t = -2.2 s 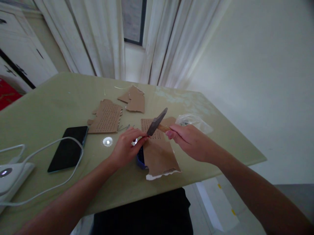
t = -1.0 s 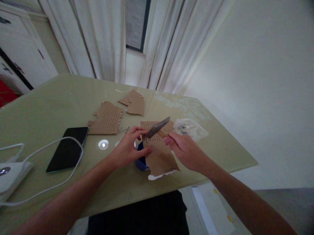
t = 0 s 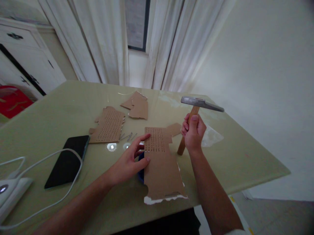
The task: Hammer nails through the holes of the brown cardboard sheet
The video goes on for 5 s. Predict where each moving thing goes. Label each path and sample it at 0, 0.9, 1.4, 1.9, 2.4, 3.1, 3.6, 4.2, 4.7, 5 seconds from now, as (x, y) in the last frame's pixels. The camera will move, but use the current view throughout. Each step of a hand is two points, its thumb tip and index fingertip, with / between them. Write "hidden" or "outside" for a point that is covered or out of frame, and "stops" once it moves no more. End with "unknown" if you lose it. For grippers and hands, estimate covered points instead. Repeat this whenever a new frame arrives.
hammer with wooden handle: (193, 116) (209, 120) (210, 120) (210, 120) (210, 120) (208, 122) stops
small steel nail: hidden hidden hidden hidden hidden (123, 137) (146, 149) (149, 150) stops
left hand: (150, 157)/(150, 136) (157, 173)/(155, 146) (159, 172)/(154, 147) (156, 169)/(153, 143) (152, 161)/(149, 135) (121, 135)/(120, 137) (142, 145)/(142, 145) (144, 148)/(148, 149) stops
right hand: (193, 113)/(186, 120) (208, 120)/(200, 125) (209, 120)/(200, 125) (209, 120)/(200, 125) (210, 121)/(200, 125) (207, 122)/(198, 126) stops

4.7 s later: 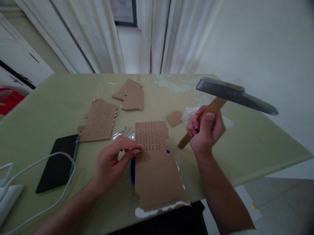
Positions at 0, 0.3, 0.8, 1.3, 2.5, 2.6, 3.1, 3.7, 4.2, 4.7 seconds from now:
hammer with wooden handle: (212, 110) (212, 110) (212, 110) (211, 111) (205, 112) (203, 113) (219, 120) (222, 121) (224, 121) (225, 122)
right hand: (210, 111)/(198, 115) (210, 111)/(198, 116) (210, 111)/(198, 116) (209, 112)/(197, 116) (204, 113)/(194, 117) (201, 114)/(192, 118) (223, 122)/(204, 125) (225, 124)/(204, 125) (227, 126)/(207, 126) (230, 126)/(207, 127)

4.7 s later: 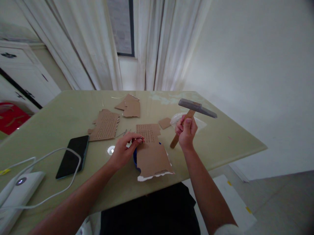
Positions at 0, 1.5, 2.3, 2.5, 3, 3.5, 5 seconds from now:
hammer with wooden handle: (189, 116) (155, 131) (157, 130) (156, 133) (158, 133) (158, 132) (184, 110)
small steel nail: (143, 140) (146, 139) (147, 139) (147, 140) (148, 139) hidden (142, 152)
left hand: (140, 139)/(142, 140) (142, 139)/(144, 142) (142, 140)/(144, 142) (143, 140)/(144, 142) (143, 141)/(145, 142) (146, 147)/(146, 136) (119, 134)/(118, 136)
right hand: (189, 116)/(182, 122) (156, 133)/(165, 141) (155, 132)/(165, 140) (156, 134)/(164, 142) (156, 135)/(164, 143) (156, 136)/(164, 144) (184, 109)/(179, 116)

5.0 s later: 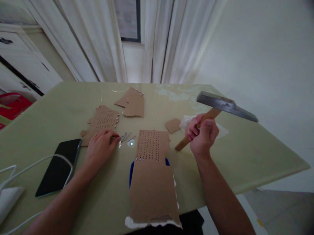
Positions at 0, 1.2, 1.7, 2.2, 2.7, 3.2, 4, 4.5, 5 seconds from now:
hammer with wooden handle: (207, 117) (210, 118) (210, 118) (210, 118) (210, 118) (209, 118) (172, 153) (170, 148) (168, 153)
small steel nail: (121, 138) (141, 157) (141, 157) (142, 158) (141, 157) (143, 160) (150, 152) stops
left hand: (118, 138)/(117, 139) (139, 156)/(143, 157) (139, 156)/(144, 158) (140, 157)/(144, 159) (140, 157)/(144, 158) (141, 158)/(145, 159) (145, 153)/(149, 155) (147, 153)/(150, 154) (146, 155)/(150, 156)
right hand: (209, 117)/(197, 125) (209, 117)/(198, 126) (210, 118)/(198, 127) (208, 118)/(198, 126) (208, 118)/(198, 127) (208, 118)/(197, 127) (172, 159)/(184, 171) (169, 154)/(180, 169) (167, 158)/(178, 171)

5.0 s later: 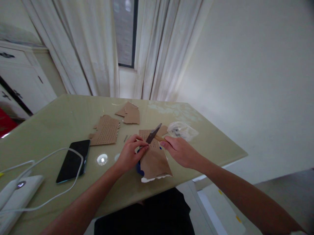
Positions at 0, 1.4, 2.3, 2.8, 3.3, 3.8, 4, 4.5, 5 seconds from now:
hammer with wooden handle: (161, 140) (183, 121) (173, 117) (174, 119) (170, 120) (169, 121) (166, 123) (161, 127) (162, 126)
perforated cardboard sheet with white torn edge: (153, 155) (155, 155) (148, 145) (153, 148) (153, 148) (153, 148) (153, 148) (152, 149) (153, 151)
small steel nail: hidden hidden hidden hidden (124, 139) (124, 140) (124, 141) (124, 141) (127, 133)
left hand: (146, 146)/(148, 147) (151, 152)/(145, 136) (139, 146)/(140, 146) unknown
right hand: (161, 142)/(167, 150) (183, 119)/(179, 128) (168, 120)/(168, 131) (169, 118)/(169, 129) (167, 121)/(165, 129) (166, 121)/(165, 129) (161, 123)/(163, 130) (152, 131)/(159, 135) (154, 134)/(162, 135)

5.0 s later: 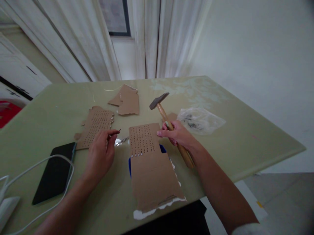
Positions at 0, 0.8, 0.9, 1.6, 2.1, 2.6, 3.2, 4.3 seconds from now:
hammer with wooden handle: (166, 119) (195, 111) (192, 109) (191, 106) (190, 107) (183, 116) (170, 133) (163, 139)
small steel nail: (118, 131) (133, 138) (133, 143) (142, 148) (143, 148) (145, 147) (147, 146) (148, 146)
left hand: (116, 136)/(117, 133) (130, 137)/(129, 137) (131, 141)/(130, 141) (141, 151)/(141, 150) (140, 150)/(141, 150) (142, 149)/(143, 148) (145, 150)/(147, 146) (145, 150)/(148, 150)
right hand: (154, 133)/(167, 131) (181, 114)/(179, 124) (181, 114)/(181, 125) (185, 110)/(184, 125) (186, 110)/(183, 125) (182, 118)/(172, 122) (162, 138)/(176, 146) (156, 145)/(166, 149)

